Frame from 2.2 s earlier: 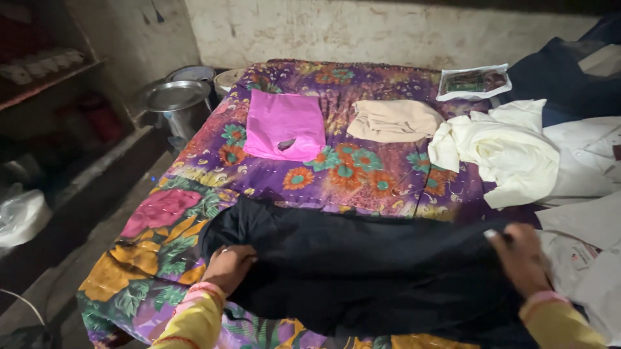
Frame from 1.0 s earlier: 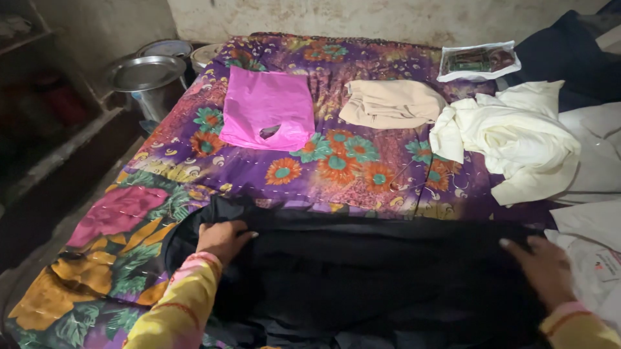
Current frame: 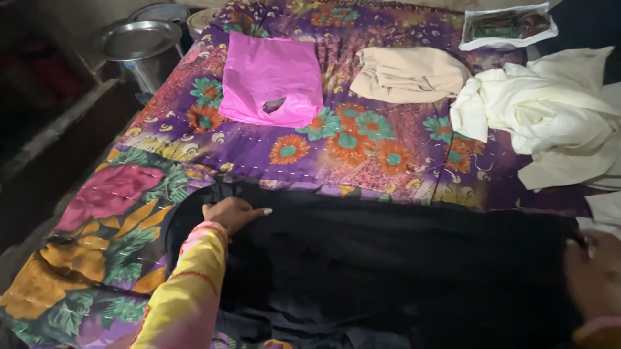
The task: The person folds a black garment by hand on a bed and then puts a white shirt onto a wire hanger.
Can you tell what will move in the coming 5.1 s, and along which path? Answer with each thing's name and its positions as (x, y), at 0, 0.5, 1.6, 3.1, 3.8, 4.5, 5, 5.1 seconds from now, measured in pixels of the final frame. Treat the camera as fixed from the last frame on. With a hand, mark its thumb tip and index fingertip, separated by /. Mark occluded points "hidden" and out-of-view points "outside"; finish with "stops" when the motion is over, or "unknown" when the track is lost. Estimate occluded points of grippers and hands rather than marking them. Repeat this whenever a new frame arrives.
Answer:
black garment: (378, 271) (390, 265) (383, 269) (366, 272) (366, 273) (364, 275) (370, 276) (366, 272)
left hand: (268, 212)/(251, 223) (265, 210)/(253, 217) (268, 210)/(256, 216) (263, 206)/(252, 210) (261, 208)/(250, 214) (262, 209)/(249, 215) (256, 200)/(244, 201) (256, 196)/(243, 189)
right hand: (557, 230)/(565, 220) (330, 258)/(343, 237) (341, 262)/(343, 262) (506, 258)/(526, 256) (554, 222)/(568, 209) (547, 234)/(579, 209) (462, 245)/(477, 217) (473, 248)/(490, 220)

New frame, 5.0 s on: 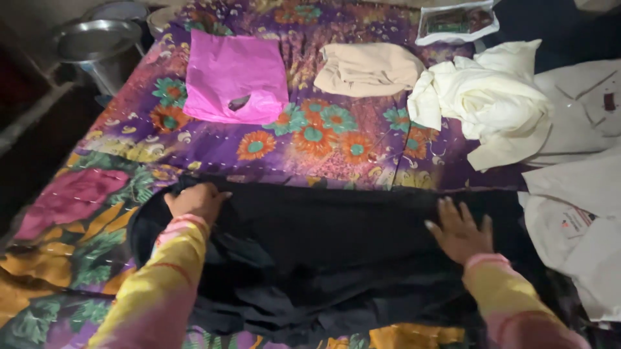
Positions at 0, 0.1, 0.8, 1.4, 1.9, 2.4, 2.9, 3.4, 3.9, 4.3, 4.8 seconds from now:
black garment: (342, 260) (337, 257) (349, 251) (349, 253) (346, 251) (342, 249) (360, 258) (354, 264) (354, 261) (355, 261) (349, 262)
left hand: (227, 195)/(215, 197) (227, 191)/(213, 186) (265, 229)/(253, 196) (208, 199)/(197, 202) (241, 197)/(235, 187) (230, 181)/(228, 175) (250, 228)/(242, 238) (247, 234)/(246, 244) (260, 244)/(252, 251) (254, 240)/(253, 241) (254, 238)/(250, 239)
right hand: (424, 225)/(437, 198) (435, 226)/(449, 200) (403, 219)/(419, 192) (405, 221)/(422, 193) (420, 199)/(424, 195) (425, 190)/(429, 177) (326, 249)/(327, 215) (327, 253)/(329, 219) (326, 253)/(329, 220) (291, 246)/(308, 232) (311, 240)/(308, 238)

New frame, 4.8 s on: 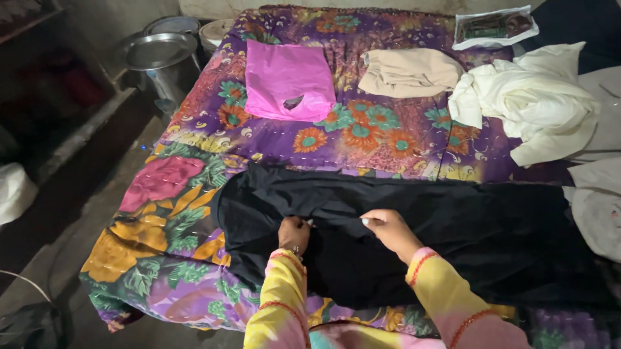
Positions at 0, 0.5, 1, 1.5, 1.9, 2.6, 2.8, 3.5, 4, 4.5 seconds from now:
black garment: (398, 242) (398, 241) (399, 242) (397, 242) (400, 244) (391, 240) (387, 240) (388, 238) (386, 229) (369, 226)
left hand: (308, 221)/(304, 222) (307, 214)/(302, 220) (301, 211)/(299, 216) (297, 208)/(295, 224) (302, 214)/(294, 226) (351, 245)/(317, 200) (348, 250)/(313, 200) (339, 229)/(315, 198) (295, 173)/(295, 165) (302, 160)/(293, 144)
right hand: (365, 219)/(362, 218) (351, 245)/(362, 238) (354, 255)/(361, 255) (372, 223)/(377, 219) (405, 211)/(418, 187) (418, 210)/(436, 185) (437, 208)/(461, 185) (481, 188)/(484, 190) (529, 185)/(517, 172) (515, 176)/(521, 158)

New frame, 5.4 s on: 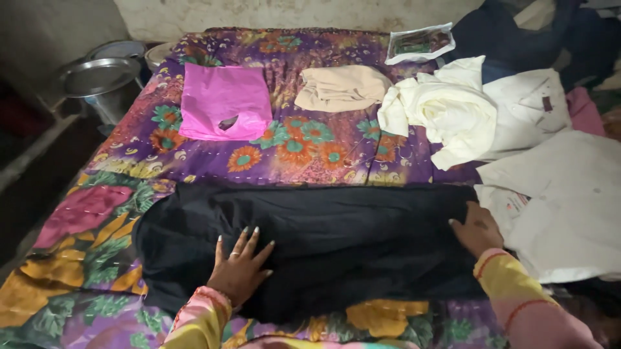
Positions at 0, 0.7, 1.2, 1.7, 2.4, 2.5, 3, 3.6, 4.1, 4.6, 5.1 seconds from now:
black garment: (315, 248) (314, 240) (319, 251) (320, 238) (311, 234) (308, 236) (317, 237) (321, 234) (324, 238) (320, 239) (310, 237)
left hand: (270, 271)/(271, 240) (272, 292)/(277, 272) (287, 287)/(279, 260) (278, 283)/(282, 264) (270, 215)/(263, 215) (270, 214)/(262, 212) (268, 267)/(264, 230) (305, 259)/(294, 226) (236, 266)/(235, 236) (175, 264)/(166, 252) (156, 244)/(163, 245)
right hand: (454, 218)/(468, 204) (452, 253)/(452, 242) (472, 255)/(470, 243) (464, 255)/(465, 233) (448, 221)/(449, 217) (446, 220)/(447, 213) (399, 251)/(410, 223) (354, 239)/(366, 213) (370, 253)/(386, 226) (371, 251)/(389, 228) (315, 214)/(319, 203)

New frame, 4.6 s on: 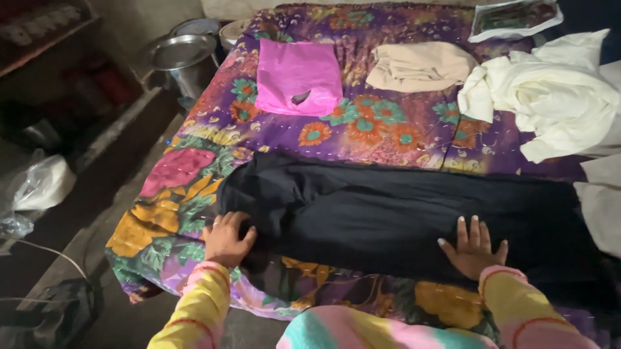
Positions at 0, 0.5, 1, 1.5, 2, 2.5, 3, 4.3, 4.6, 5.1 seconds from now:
black garment: (388, 223) (381, 219) (359, 218) (361, 218) (361, 218) (350, 211) (346, 208) stops
left hand: (253, 229)/(246, 217) (237, 209)/(242, 211) (235, 215)/(235, 211) (240, 214)/(233, 209) (235, 211)/(230, 208) (237, 213)/(233, 210) (241, 212)/(236, 210) (224, 210)/(204, 202) stops
right hand: (440, 242)/(462, 220) (389, 196)/(392, 186) (265, 195)/(265, 192) (266, 193)/(261, 187) (286, 229)/(286, 221) (276, 188)/(273, 178) (276, 189)/(275, 186) (278, 177)/(278, 152) (279, 179)/(274, 141) (280, 179)/(275, 156)

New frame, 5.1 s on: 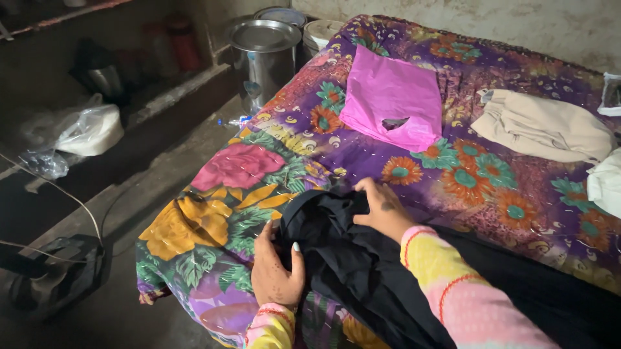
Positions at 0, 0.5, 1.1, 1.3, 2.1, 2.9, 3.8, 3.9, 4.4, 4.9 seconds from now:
black garment: (448, 289) (448, 288) (440, 288) (438, 287) (468, 315) (466, 295) (463, 292) (468, 295) (463, 297) (470, 302)
left hand: (295, 245)/(269, 220) (294, 243)/(272, 222) (291, 243)/(268, 219) (290, 241)/(268, 219) (318, 232)/(312, 224) (294, 199)/(295, 211) (307, 233)/(305, 232) (314, 226)/(313, 223) (306, 234)/(309, 238) (288, 245)/(295, 264)
right hand: (355, 218)/(357, 189) (364, 208)/(366, 196) (351, 197)/(349, 193) (345, 197)/(340, 196) (368, 217)/(359, 207) (359, 238)/(363, 226) (373, 208)/(375, 187) (372, 208)/(374, 182) (325, 257)/(328, 225) (325, 250)/(328, 230)

